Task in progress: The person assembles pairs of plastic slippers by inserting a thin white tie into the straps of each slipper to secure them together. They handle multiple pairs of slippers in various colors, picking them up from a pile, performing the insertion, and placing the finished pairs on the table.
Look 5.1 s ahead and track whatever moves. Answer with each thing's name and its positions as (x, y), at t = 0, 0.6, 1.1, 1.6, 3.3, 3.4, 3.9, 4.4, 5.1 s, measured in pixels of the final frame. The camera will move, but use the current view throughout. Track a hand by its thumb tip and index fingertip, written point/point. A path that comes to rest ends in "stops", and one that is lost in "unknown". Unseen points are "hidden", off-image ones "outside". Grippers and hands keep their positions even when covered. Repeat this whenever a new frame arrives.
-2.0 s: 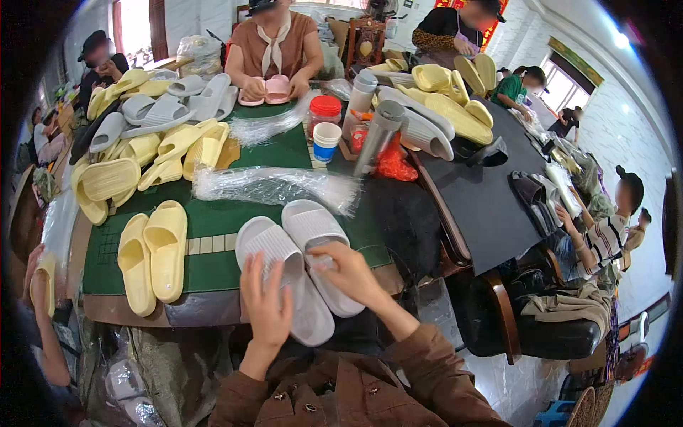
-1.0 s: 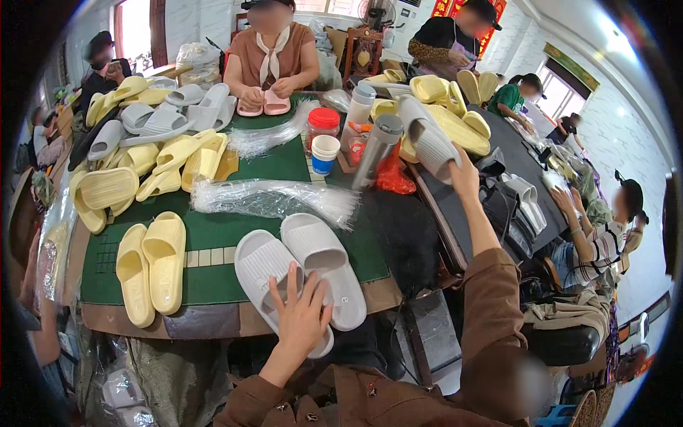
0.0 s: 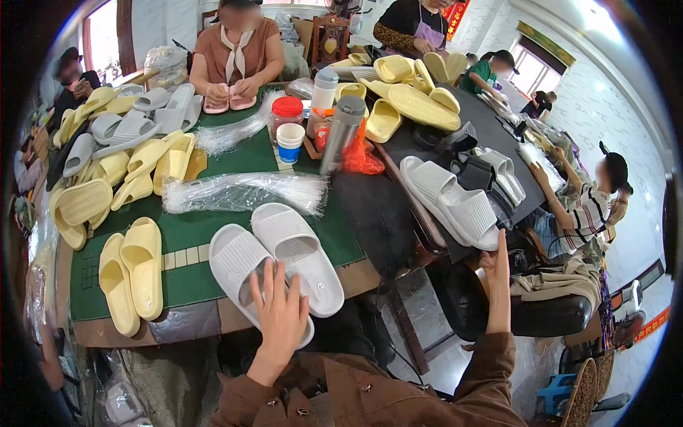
pair of grey slippers: (276, 268) (274, 270) (247, 271) (161, 278) (119, 281) stops
grey slipper: (461, 211) (462, 210) (363, 313) (320, 298) (305, 280) (302, 280) (303, 276) (315, 271) (315, 271)
grey slipper: (433, 192) (430, 187) (392, 284) (342, 266) (234, 300) (235, 295) (255, 295) stops
left hand: (304, 300)/(296, 277) (308, 289)/(288, 264) (269, 291)/(256, 264) (165, 293)/(158, 272) (227, 284)/(240, 267) (236, 275)/(248, 261) (261, 277)/(274, 262) (260, 277)/(278, 258) (262, 277)/(279, 258)
right hand: (501, 231)/(487, 239) (492, 245)/(483, 244) (444, 237)/(425, 235) (370, 218)/(358, 222) (307, 225)/(312, 225) (298, 227)/(302, 224) (295, 219)/(297, 217) (259, 154)/(248, 146) (327, 201)/(330, 195)

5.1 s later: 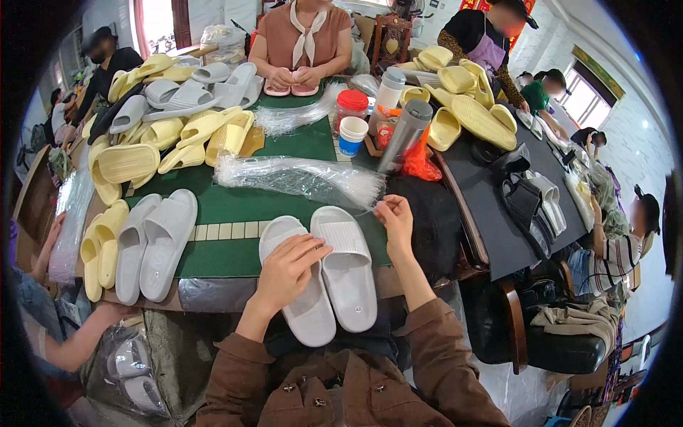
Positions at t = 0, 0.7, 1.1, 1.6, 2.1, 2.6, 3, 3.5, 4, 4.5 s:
grey slipper: (345, 268) (345, 268) (345, 268) (345, 268) (345, 268) (345, 268) (345, 268) (362, 265) stops
grey slipper: (298, 280) (318, 282) (312, 275) (311, 270) stops
thin white plastic tie: (365, 211) (349, 193) (358, 206) (362, 288) (356, 309) (339, 314) (342, 335) (332, 277) hidden hidden
left hand: (307, 264)/(328, 248) (332, 268)/(351, 253) (327, 258)/(346, 245) (290, 266)/(318, 260) (343, 309)/(362, 323) (340, 312)/(340, 304) (326, 315)/(337, 307) (322, 292)/(322, 278) (361, 296)/(325, 251) (353, 282)/(326, 252)
right hand: (381, 200)/(384, 194) (358, 184)/(360, 182) (384, 196)/(381, 195) (397, 278)/(388, 276) (376, 286)/(367, 279) (343, 293)/(341, 295) (354, 286)/(342, 280) (364, 279)/(362, 264) (346, 252)/(346, 254) (344, 248)/(346, 255)

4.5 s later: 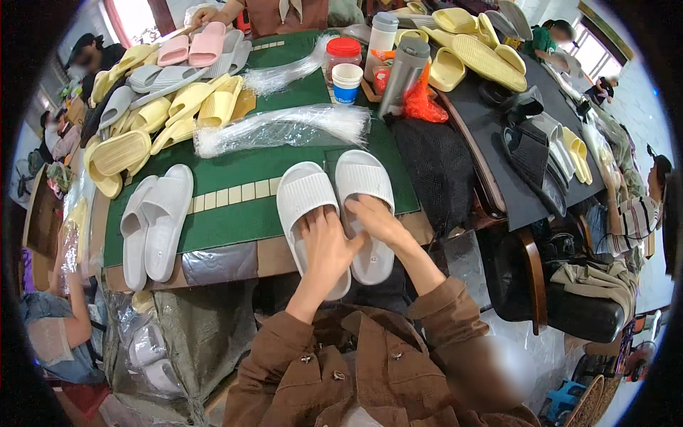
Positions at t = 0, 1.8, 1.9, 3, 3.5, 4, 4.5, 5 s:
thin white plastic tie: hidden (328, 163) (328, 163) (326, 150) stops
left hand: (360, 236)/(329, 206) (350, 214)/(331, 212) (350, 214)/(331, 212) (325, 152)/(322, 151) (321, 153)/(321, 156) stops
right hand: (347, 201)/(351, 208) (334, 160)/(333, 159) (335, 160)/(333, 159) (333, 153)/(327, 147) (331, 152)/(324, 143) (332, 153)/(329, 147) stops

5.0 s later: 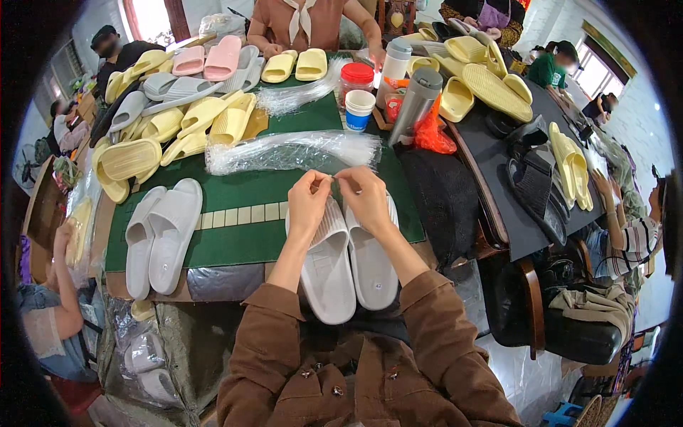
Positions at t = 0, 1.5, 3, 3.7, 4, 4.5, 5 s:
grey slipper: (371, 253) (371, 253) (256, 235) (165, 231) stops
grey slipper: (323, 258) (323, 258) (210, 244) (138, 253) stops
pair of black slippers: (535, 195) (535, 195) (521, 193) (483, 214) (341, 252) (319, 235) (318, 237)
left hand: (328, 178)/(329, 182) (323, 182)/(324, 183) (238, 249)/(237, 228) (159, 245)/(151, 229) (245, 248)/(241, 223) (334, 264)/(321, 228) (338, 263)/(334, 238)
right hand: (342, 181)/(340, 176) (355, 172)/(354, 157) (536, 196)/(541, 187) (498, 217)/(501, 202) (354, 238)/(364, 230) (348, 258)/(340, 238) (500, 142)/(504, 128)

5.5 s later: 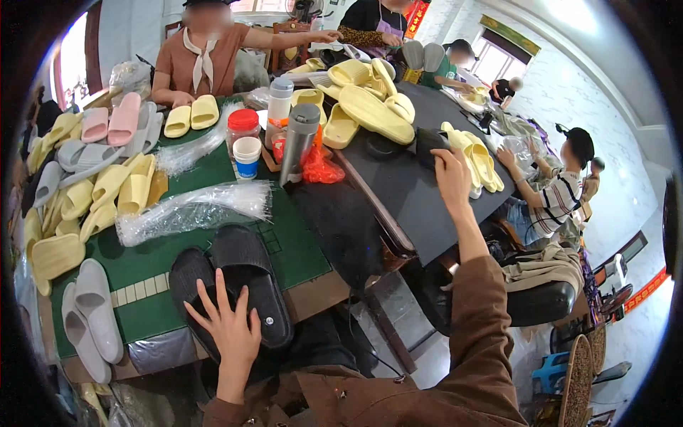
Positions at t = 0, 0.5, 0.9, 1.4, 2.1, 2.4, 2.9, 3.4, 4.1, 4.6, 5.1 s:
pair of black slippers: (232, 291) (230, 293) (228, 295) (223, 295) (213, 304) (216, 304) (215, 303) (146, 318) (106, 323) stops
black slipper: (432, 147) (458, 186) (405, 192) (385, 193) (434, 215) (436, 203) (345, 277) (305, 283) (243, 304) (244, 303) (259, 304)
black slipper: (384, 146) (384, 146) (384, 146) (384, 146) (385, 209) (391, 206) (244, 297) (239, 309) (188, 314) (189, 310) (202, 312)
right hand: (438, 156)/(436, 150) (470, 207)/(462, 194) (370, 214)/(361, 194) (383, 169)/(394, 164) (419, 193)/(421, 188) (418, 190)/(421, 183) (342, 264)/(343, 260) (276, 282)/(278, 276) (234, 293)/(220, 278) (265, 218)/(270, 215) (278, 223)/(274, 220)

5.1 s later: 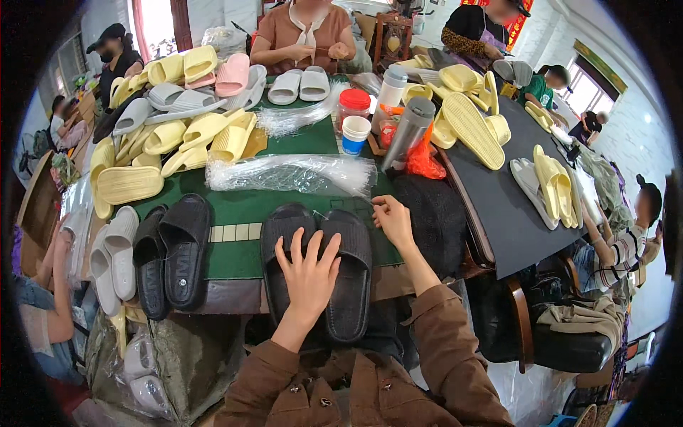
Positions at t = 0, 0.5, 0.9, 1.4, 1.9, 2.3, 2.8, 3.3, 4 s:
thin white plastic tie: (361, 197) (395, 218) (477, 263) (340, 327) (308, 334) (325, 320) hidden hidden (304, 205)
left hand: (335, 257)/(336, 237) (333, 257)/(336, 237) (332, 259)/(335, 237) (321, 280)/(326, 250) (242, 258)/(245, 235) (283, 294)/(279, 265) (298, 271)/(294, 254) (331, 270)/(310, 260) (327, 257)/(313, 259)
right hand: (378, 205)/(374, 200) (424, 245)/(417, 238) (492, 307)/(490, 303) (360, 356)/(350, 349) (379, 365)/(368, 365) (376, 287)/(370, 282) (333, 275)/(338, 253) (329, 248)/(331, 253) (328, 252)/(330, 255)

